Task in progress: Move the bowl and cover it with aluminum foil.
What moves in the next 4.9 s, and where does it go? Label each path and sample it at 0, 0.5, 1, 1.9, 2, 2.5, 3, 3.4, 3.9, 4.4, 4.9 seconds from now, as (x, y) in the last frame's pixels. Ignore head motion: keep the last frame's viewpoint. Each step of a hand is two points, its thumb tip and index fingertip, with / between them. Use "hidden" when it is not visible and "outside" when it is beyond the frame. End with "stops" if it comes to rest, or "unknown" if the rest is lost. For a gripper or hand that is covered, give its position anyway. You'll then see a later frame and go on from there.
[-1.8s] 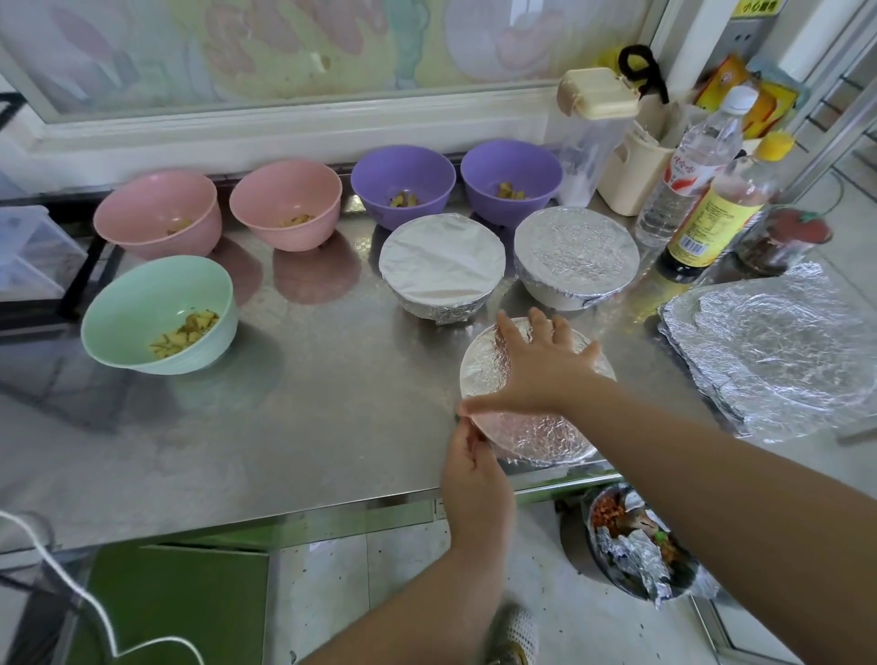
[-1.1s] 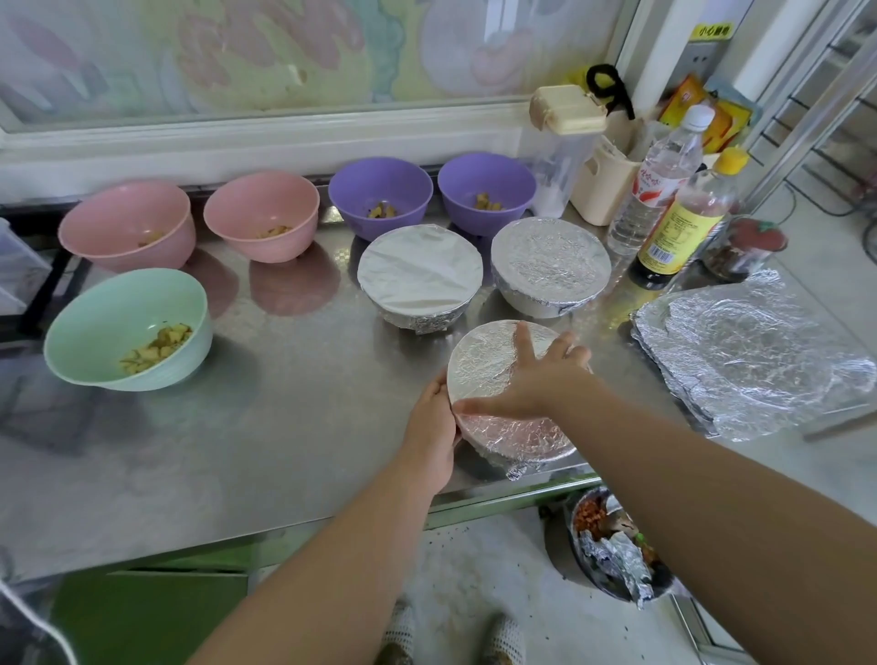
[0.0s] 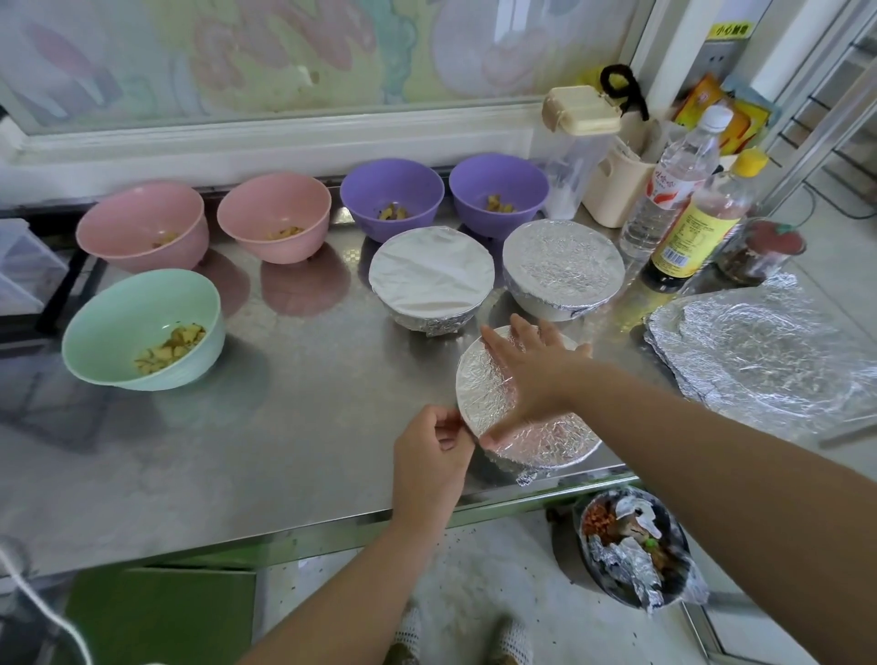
left hand: (478, 430)/(469, 424) (469, 434)/(467, 426) (474, 444)/(481, 400) (472, 442)/(475, 436) (473, 432)/(477, 437) (480, 440)/(486, 423) (481, 428)/(477, 433) (473, 429)/(473, 426) (449, 411)/(463, 407) (453, 357)/(479, 393) (469, 335)/(509, 379)
right hand: (485, 453)/(484, 326) (481, 451)/(484, 325) (467, 423)/(516, 322) (478, 447)/(484, 326) stops

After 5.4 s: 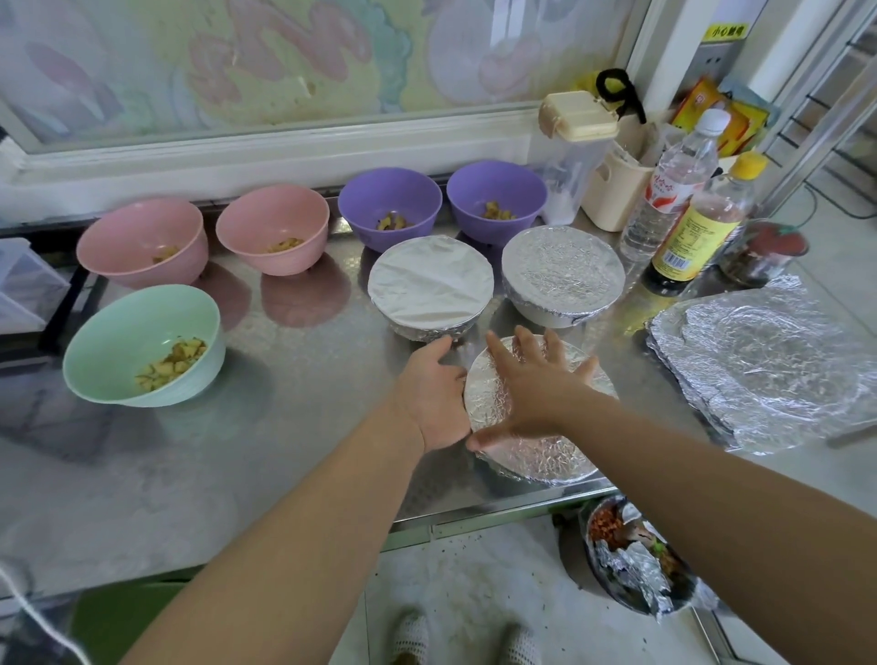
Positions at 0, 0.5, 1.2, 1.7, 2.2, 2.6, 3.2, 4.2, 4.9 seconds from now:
left hand: (461, 340)/(509, 372) (470, 406)/(501, 394) (443, 357)/(468, 354) (464, 440)/(467, 422) (448, 424)/(460, 412) (436, 418)/(440, 404) (497, 477)/(472, 451) (473, 477)/(476, 457) (450, 422)/(472, 421)
right hand: (465, 450)/(492, 330) (487, 464)/(490, 339) (465, 405)/(535, 329) (475, 452)/(501, 337) (466, 447)/(502, 335) (457, 420)/(524, 331) (457, 450)/(489, 340) stops

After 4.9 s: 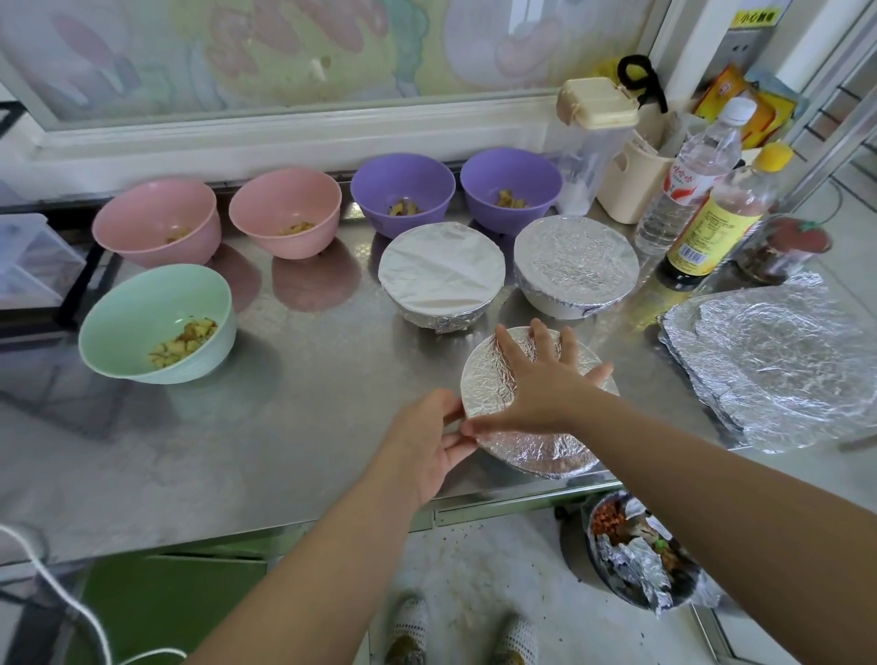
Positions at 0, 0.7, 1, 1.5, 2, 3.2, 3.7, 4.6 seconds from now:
left hand: (457, 409)/(479, 408) (492, 345)/(532, 384) (486, 338)/(522, 375) (488, 337)/(520, 375) (500, 334)/(527, 376) (475, 431)/(467, 414) (519, 480)/(530, 479) (536, 474)/(538, 474)

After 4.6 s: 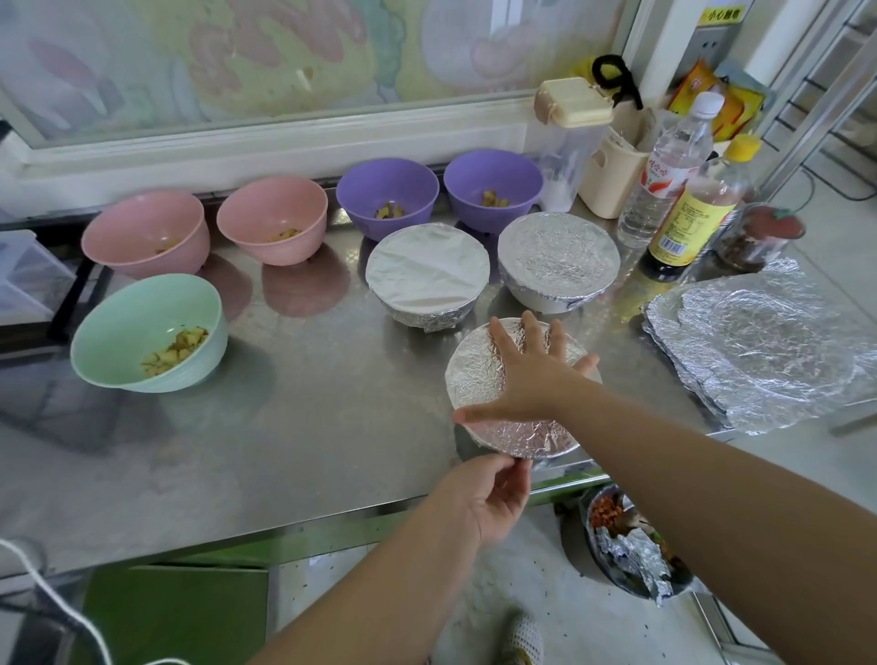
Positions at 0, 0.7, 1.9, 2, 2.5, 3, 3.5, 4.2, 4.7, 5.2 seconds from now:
foil-covered bowl: (523, 388) (525, 388) (413, 403) (374, 402) (320, 341) (320, 312) (306, 298) (297, 293) stops
left hand: (527, 464)/(528, 464) (445, 408)/(469, 442) (340, 400)/(340, 376) (301, 408)/(294, 381) (252, 357)/(247, 328) (256, 345)/(242, 317) (273, 341)/(267, 319) (320, 348)/(313, 339) stops
right hand: (453, 423)/(495, 320) (454, 422)/(495, 321) (463, 356)/(442, 353) (421, 353)/(401, 348) (372, 325)/(357, 330) (365, 333)/(362, 326) (339, 296)/(346, 303) (346, 328)/(345, 328) (337, 327)/(345, 333) (337, 333)/(339, 338)

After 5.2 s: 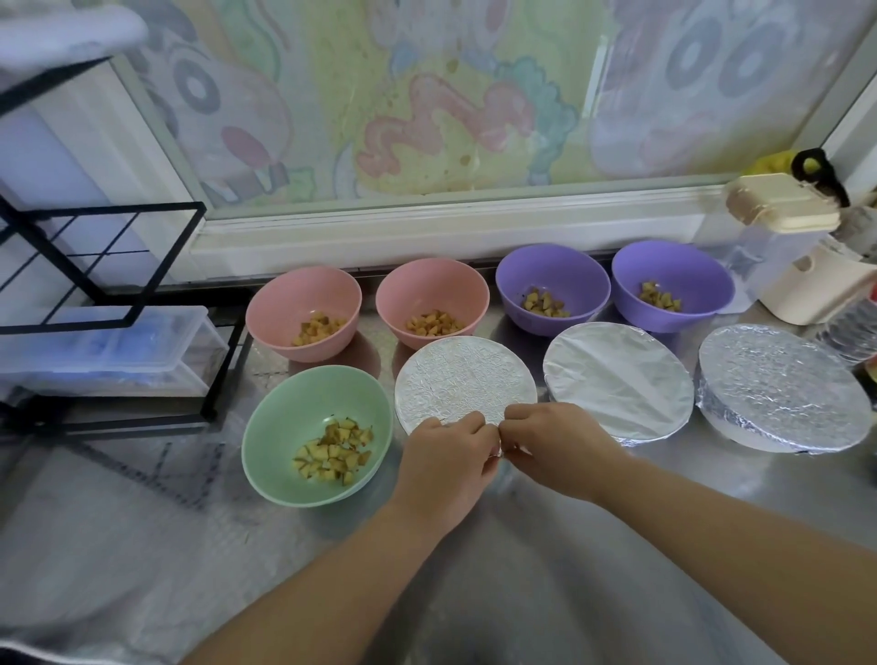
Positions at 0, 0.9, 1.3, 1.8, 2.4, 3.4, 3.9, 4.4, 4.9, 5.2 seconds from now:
green bowl of diced food: (318, 436) (318, 436) (318, 436) (324, 433) (569, 363) (817, 539) (832, 551) stops
left hand: (492, 460)/(483, 460) (474, 451)/(465, 454) (389, 421)/(380, 407) (269, 476)/(279, 444) (460, 385)/(472, 338) (724, 517)/(704, 452) (805, 534)/(820, 513) (799, 523)/(814, 505) (822, 520)/(840, 505) (863, 523)/(874, 509)
right hand: (513, 453)/(514, 459) (512, 449)/(519, 457) (484, 451)/(481, 438) (367, 466)/(368, 462) (632, 364)/(631, 355) outside outside outside outside outside

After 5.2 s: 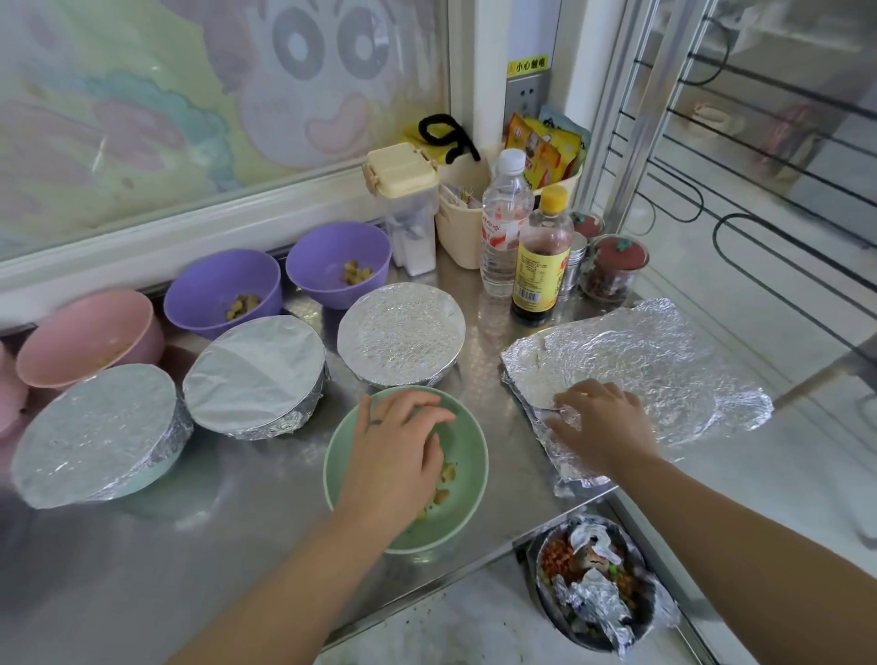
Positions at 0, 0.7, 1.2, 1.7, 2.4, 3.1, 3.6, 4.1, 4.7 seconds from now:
aluminum foil sheet: (637, 381) (645, 378) (645, 288) (513, 307) (407, 322) (437, 447) (377, 493) (386, 497) (380, 500)
left hand: (433, 439)/(450, 423) (425, 429)/(443, 411) (498, 384)/(510, 350) (374, 298)/(419, 333) (270, 371)/(273, 349) (342, 476)/(342, 471) (252, 538)/(257, 523) (247, 560)/(244, 544) (312, 527)/(304, 472)
right hand: (544, 420)/(552, 399) (568, 353)/(560, 352) (641, 230)/(623, 242) (495, 254)/(453, 196) (464, 250)/(476, 281) (490, 437)/(495, 429) (417, 470)/(428, 469) (423, 465)/(434, 444) (305, 516)/(321, 445)

